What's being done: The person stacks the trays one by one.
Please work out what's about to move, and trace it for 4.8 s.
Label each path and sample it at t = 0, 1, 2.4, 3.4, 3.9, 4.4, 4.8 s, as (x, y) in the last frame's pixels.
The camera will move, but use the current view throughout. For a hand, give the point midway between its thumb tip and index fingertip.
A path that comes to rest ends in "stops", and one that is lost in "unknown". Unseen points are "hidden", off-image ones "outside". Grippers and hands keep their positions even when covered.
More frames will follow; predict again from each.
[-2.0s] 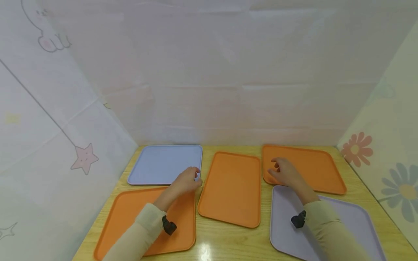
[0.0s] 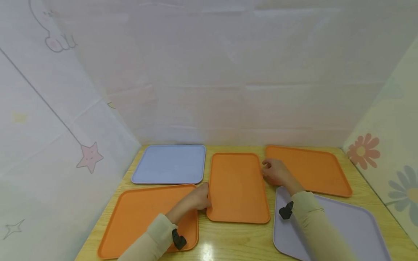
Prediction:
lavender plastic tray: (336, 227) (336, 227) (336, 227) (326, 227) (323, 223) (301, 206) (276, 191)
left hand: (205, 195) (205, 193) (207, 194) (206, 193) (206, 193) (208, 192) (219, 185)
right hand: (257, 167) (318, 187) (341, 205) (349, 210) (347, 205) (329, 194) (307, 192)

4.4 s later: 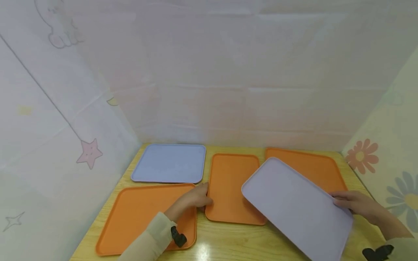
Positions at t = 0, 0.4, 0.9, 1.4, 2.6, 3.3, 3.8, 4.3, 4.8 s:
lavender plastic tray: (298, 207) (274, 192) (257, 188) (248, 187) (240, 190) (238, 188) stops
left hand: (207, 192) (218, 185) (223, 187) (214, 185) (207, 179) stops
right hand: (327, 197) (305, 194) (287, 195) (276, 197) (262, 183) (259, 182) (258, 181) stops

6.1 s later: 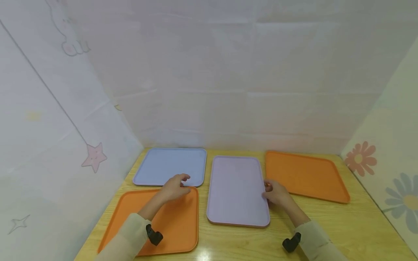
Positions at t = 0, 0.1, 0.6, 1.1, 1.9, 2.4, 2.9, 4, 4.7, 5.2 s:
orange plastic tray: (158, 220) (158, 220) (158, 220) (158, 220) (158, 220) (157, 218) (155, 217) (172, 193) (201, 183) (215, 181)
left hand: (185, 184) (179, 184) (147, 185) (132, 188) (123, 194) unknown
right hand: (259, 189) (259, 190) (259, 191) (259, 191) (259, 191) (259, 191) (258, 191) (259, 187) (239, 191) (238, 190)

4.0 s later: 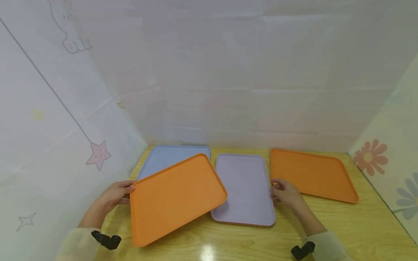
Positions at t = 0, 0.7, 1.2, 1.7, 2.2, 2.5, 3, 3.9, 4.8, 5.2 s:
orange plastic tray: (176, 197) (205, 186) (219, 182) (227, 180) (232, 183) (234, 188) (239, 191) (242, 186) stops
left hand: (131, 186) (159, 181) (172, 178) (182, 180) (191, 184) (198, 179) (206, 178) (210, 175) stops
right hand: (264, 186) (244, 190) (243, 189) (250, 182) (259, 180) (261, 181) (263, 179) (263, 175) stops

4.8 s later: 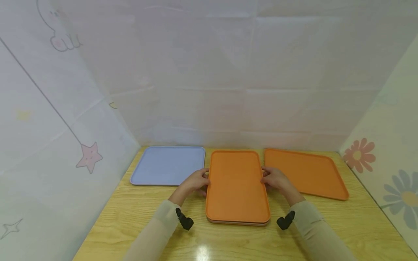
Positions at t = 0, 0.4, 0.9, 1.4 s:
right hand: (256, 174) (256, 175) (258, 176) (276, 172)

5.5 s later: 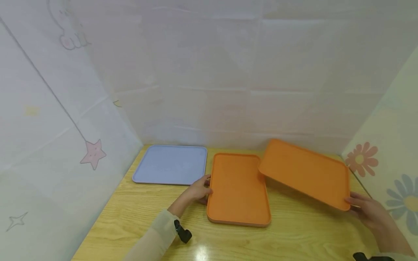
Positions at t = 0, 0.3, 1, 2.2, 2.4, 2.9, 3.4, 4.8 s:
orange plastic tray: hidden (295, 170) (262, 173) (244, 175) (244, 180) (245, 193) (243, 194) (241, 183)
left hand: (207, 183) (207, 179) (219, 174) (207, 169) (206, 170) (207, 174) (207, 173) (208, 170)

